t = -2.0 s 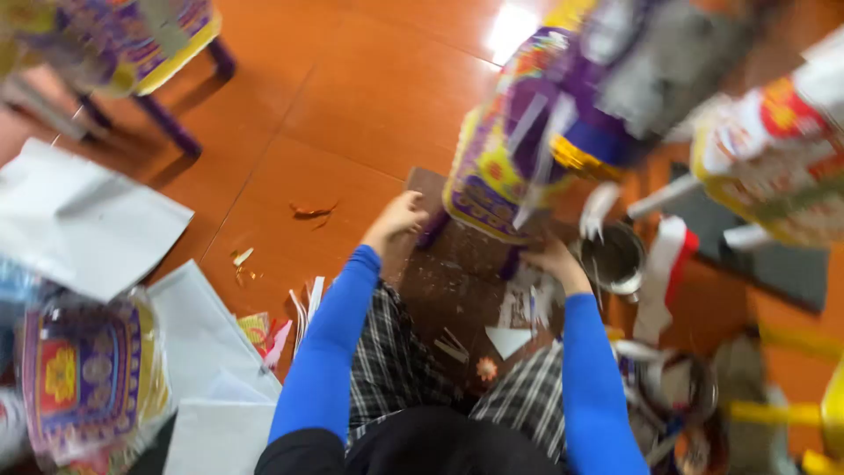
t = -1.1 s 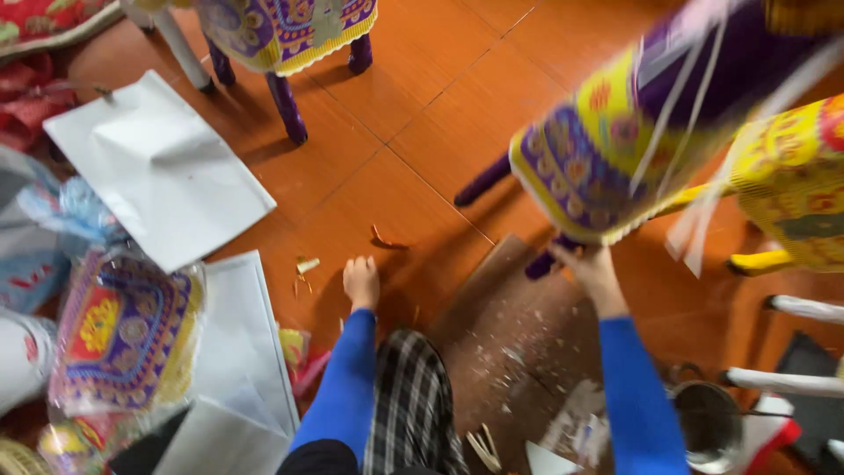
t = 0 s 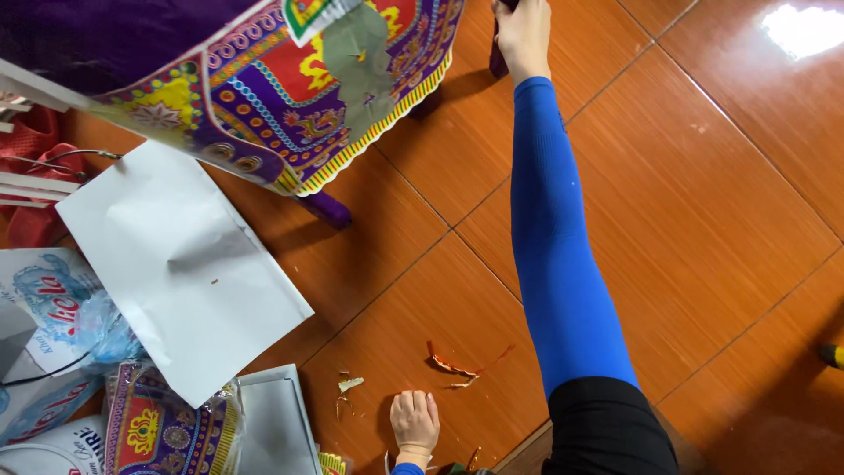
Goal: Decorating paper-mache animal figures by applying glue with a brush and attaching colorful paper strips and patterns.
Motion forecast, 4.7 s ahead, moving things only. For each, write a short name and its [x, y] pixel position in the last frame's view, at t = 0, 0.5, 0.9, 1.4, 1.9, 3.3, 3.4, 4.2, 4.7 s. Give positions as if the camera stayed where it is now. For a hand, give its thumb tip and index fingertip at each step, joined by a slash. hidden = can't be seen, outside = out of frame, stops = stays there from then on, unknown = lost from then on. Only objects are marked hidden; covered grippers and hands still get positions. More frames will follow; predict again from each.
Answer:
purple paper horse: [500, 46] outside stops
white paper horse: outside outside outside outside outside [788, 472] [766, 471] outside [690, 466]
left hand: [430, 392]/[425, 397] [433, 391]/[427, 398] [458, 371]/[437, 373] outside/[483, 468] outside outside outside outside outside
right hand: [499, 2]/[504, 2] [511, 145]/[535, 106] outside outside outside outside outside outside outside

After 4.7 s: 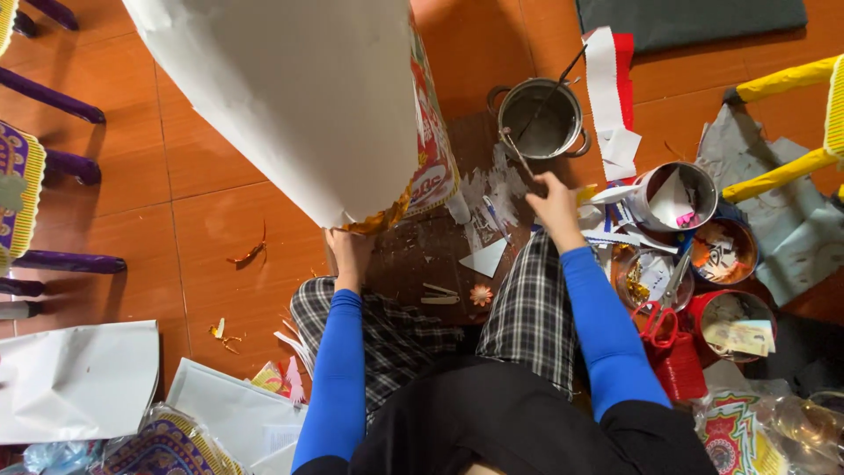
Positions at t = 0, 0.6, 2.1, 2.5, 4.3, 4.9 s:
white paper horse: [369, 139] [370, 72] [345, 47] [343, 41] [342, 46] [349, 56]
long thin glue brush: [522, 164] [513, 160] outside outside [450, 34] [582, 36]
left hand: [384, 234]/[359, 227] [347, 213]/[329, 198] [324, 100]/[282, 5] [326, 97]/[285, 10] [342, 118]/[358, 68] [347, 136]/[351, 81]
right hand: [523, 195]/[531, 177] [524, 158]/[516, 154] outside outside outside/[602, 11] [775, 80]/[736, 1]

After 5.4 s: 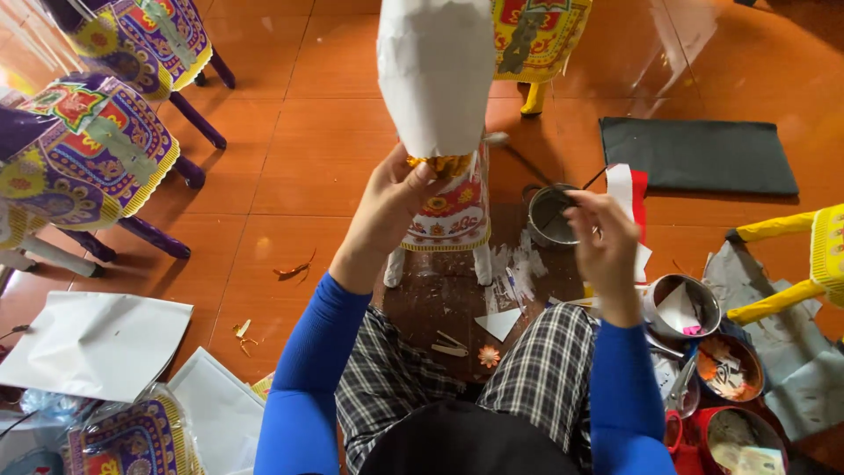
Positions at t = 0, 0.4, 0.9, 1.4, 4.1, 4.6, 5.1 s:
white paper horse: [442, 145] [448, 144] [449, 142] [450, 148] [488, 166] [451, 186] [451, 186]
long thin glue brush: [538, 172] [503, 183] [482, 192] [485, 154] hidden hidden [592, 222]
left hand: [431, 163]/[437, 133] [422, 161]/[427, 138] [416, 157]/[423, 135] [414, 167]/[418, 135] [436, 291]/[427, 277] [376, 289]/[367, 273] [249, 427]/[246, 427]
right hand: [572, 207]/[566, 192] [519, 223]/[516, 210] [499, 232]/[498, 218] [503, 197]/[501, 184] unknown

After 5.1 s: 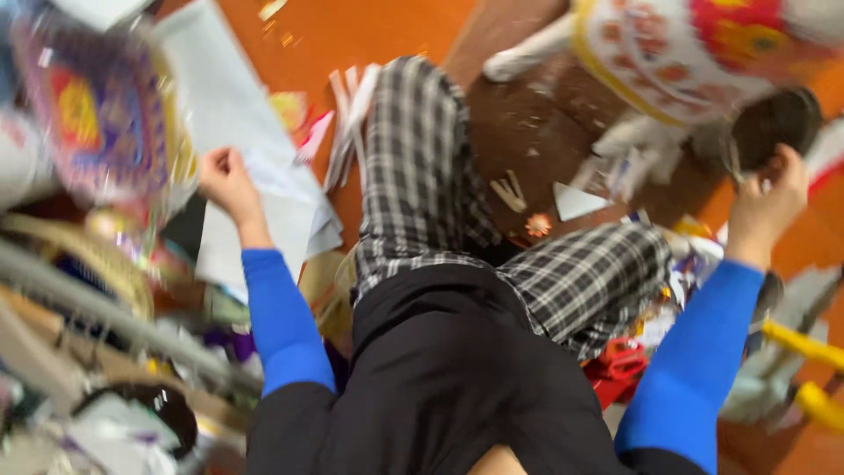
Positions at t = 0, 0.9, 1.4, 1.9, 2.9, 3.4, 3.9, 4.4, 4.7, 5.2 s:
long thin glue brush: [752, 178] [713, 222] stops
blue scalloped paper strip: hidden hidden hidden hidden [673, 267] [762, 371] [546, 228] [600, 224] [696, 269] outside
left hand: [234, 153]/[232, 151] [319, 131]/[315, 117] [312, 109]/[291, 122] [293, 131]/[276, 131] [422, 111]/[420, 98] [449, 142]/[457, 129] [528, 236]/[545, 221] [507, 213]/[515, 206] [429, 168]/[438, 163] outside
right hand: [760, 177]/[777, 145] [620, 217]/[624, 210] [613, 213]/[614, 211] [621, 198]/[620, 196] [669, 275]/[667, 275] [803, 387]/[810, 384] [545, 235]/[545, 219] [679, 244]/[682, 236] outside outside

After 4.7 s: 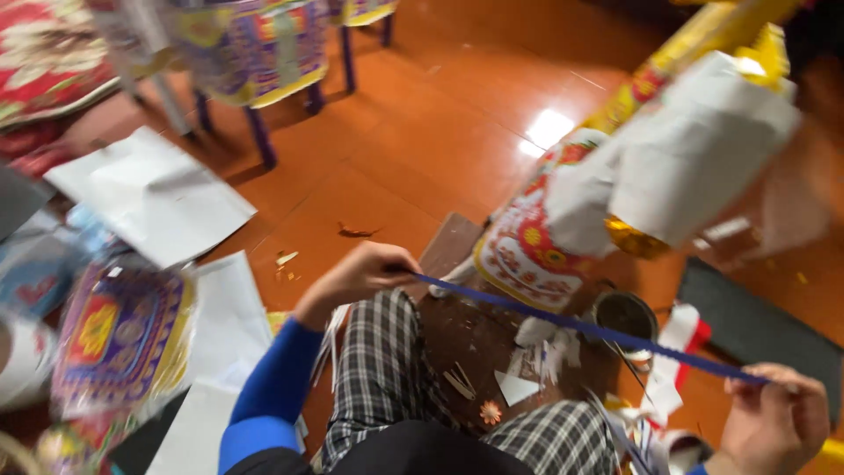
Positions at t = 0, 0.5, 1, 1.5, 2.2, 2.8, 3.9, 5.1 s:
blue scalloped paper strip: [587, 327] [646, 244] [636, 240] [594, 241] [567, 235] [568, 226] [604, 229] [602, 222]
left hand: [413, 283]/[418, 279] [417, 136]/[418, 141] [415, 129]/[410, 137] [454, 138]/[456, 142] [561, 155]/[564, 151] [558, 152]/[565, 139] [588, 150]/[584, 153] [565, 154]/[591, 150]
right hand: [775, 380]/[781, 385] outside outside [777, 290]/[782, 289] [644, 198]/[642, 200] [645, 183]/[656, 175] [659, 192]/[654, 206] [673, 221]/[653, 195]

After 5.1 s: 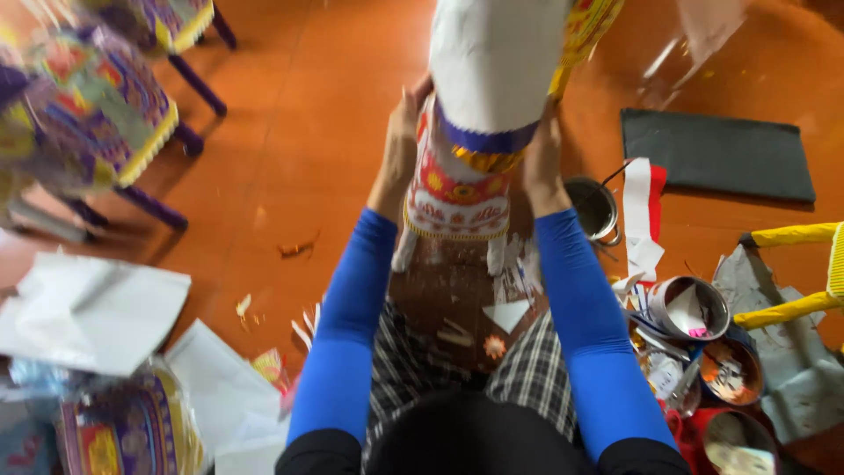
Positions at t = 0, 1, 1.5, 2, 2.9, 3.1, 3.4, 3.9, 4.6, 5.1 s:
blue scalloped paper strip: [488, 139] hidden hidden hidden hidden hidden hidden hidden [493, 191] [493, 191]
small bunch of white paper strips: [305, 327] [305, 327] [233, 390] [228, 406] [231, 406] [219, 406] [216, 402] [155, 414] [444, 313] [482, 283]
left hand: [405, 92]/[439, 71] [312, 353]/[305, 354] [314, 365]/[304, 364] [306, 355]/[291, 357] [312, 362]/[303, 357] [310, 362]/[301, 357] [316, 356]/[301, 357] [280, 365]/[275, 360] [447, 307]/[441, 276] [423, 324]/[401, 320]
right hand: [553, 105]/[533, 82] [588, 309]/[591, 312] [588, 313]/[590, 316] [583, 317]/[584, 320] [582, 323]/[586, 323] [581, 322]/[585, 324] [581, 324]/[585, 325] [578, 324]/[581, 324] [447, 293]/[454, 287] [567, 251]/[575, 244]

